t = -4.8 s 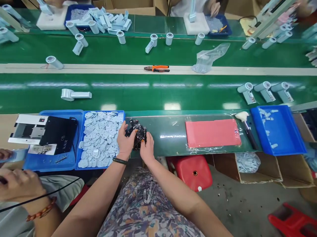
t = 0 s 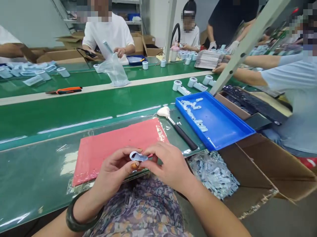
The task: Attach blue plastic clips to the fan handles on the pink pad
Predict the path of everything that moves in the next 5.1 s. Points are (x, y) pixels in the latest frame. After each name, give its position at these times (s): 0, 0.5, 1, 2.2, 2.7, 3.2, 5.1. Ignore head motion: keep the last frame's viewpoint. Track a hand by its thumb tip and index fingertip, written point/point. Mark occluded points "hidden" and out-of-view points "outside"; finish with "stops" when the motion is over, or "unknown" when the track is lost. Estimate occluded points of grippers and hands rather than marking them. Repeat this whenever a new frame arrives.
light blue plastic clip: (138, 157) (113, 154) (115, 155) (104, 164) (166, 128) (202, 107) hidden
clear bag of blue clips: (214, 175) (214, 175) (214, 175) (214, 175) (214, 175) (205, 161) (267, 146)
left hand: (140, 161)/(139, 154) (117, 158)/(115, 154) (120, 159)/(118, 158) (108, 161)/(109, 161) unknown
right hand: (139, 162)/(143, 157) (124, 153)/(124, 157) (122, 156)/(123, 160) (138, 173)/(139, 180) (185, 173)/(182, 169) (197, 175)/(209, 159) unknown

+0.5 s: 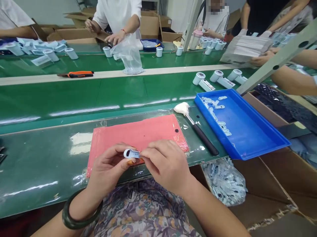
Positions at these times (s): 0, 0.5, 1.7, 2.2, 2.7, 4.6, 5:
light blue plastic clip: (132, 154) (133, 155) (123, 166) (192, 129) (234, 107) hidden hidden
clear bag of blue clips: (225, 181) (225, 181) (225, 181) (225, 181) (218, 165) outside outside
left hand: (136, 159)/(133, 153) (139, 160)/(136, 158) (129, 163)/(128, 162) unknown
right hand: (145, 155)/(143, 157) (140, 156)/(140, 159) (157, 177)/(157, 185) (201, 178)/(198, 173) (208, 178)/(224, 164) unknown

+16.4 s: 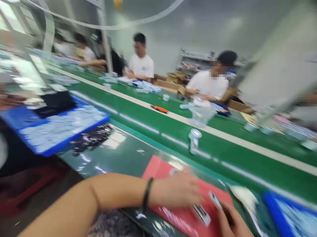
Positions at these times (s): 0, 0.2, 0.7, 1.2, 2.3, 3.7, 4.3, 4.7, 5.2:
light blue fan handle: (196, 207) (186, 189) (187, 184) (186, 198) (184, 195) (189, 173) (186, 172) (190, 177) (192, 188)
light blue plastic clip: (215, 200) (210, 197) (191, 188) (188, 198) (186, 196) (189, 172) (188, 173) (190, 176) (191, 193)
hammer with white padded head: (255, 221) (255, 221) (255, 221) (255, 221) (255, 221) (241, 203) (218, 202) (266, 231) (260, 235)
left hand: (192, 196)/(191, 197) (180, 186)/(184, 182) (188, 183)/(188, 187) (186, 196)/(190, 196) (185, 195)/(187, 194) (183, 176)/(183, 169) (184, 176)/(183, 170) (183, 177)/(184, 173) (180, 188)/(187, 188)
right hand: (218, 207)/(213, 204) (215, 206)/(209, 200) (194, 191)/(191, 188) (187, 205)/(184, 187) (186, 201)/(184, 186) (242, 228)/(235, 203) (231, 223)/(221, 201) outside/(266, 228) outside

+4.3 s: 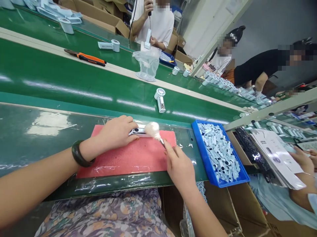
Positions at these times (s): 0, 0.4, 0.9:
light blue fan handle: (137, 130) (141, 133) (143, 142)
light blue plastic clip: (140, 130) (140, 133) (142, 146)
hammer with white padded head: (162, 142) (188, 142) (186, 145)
left hand: (135, 135)/(135, 130) (134, 136)/(135, 132) (131, 148)/(137, 144)
right hand: (170, 151)/(165, 140) (189, 149)/(188, 141) (189, 153)/(188, 146)

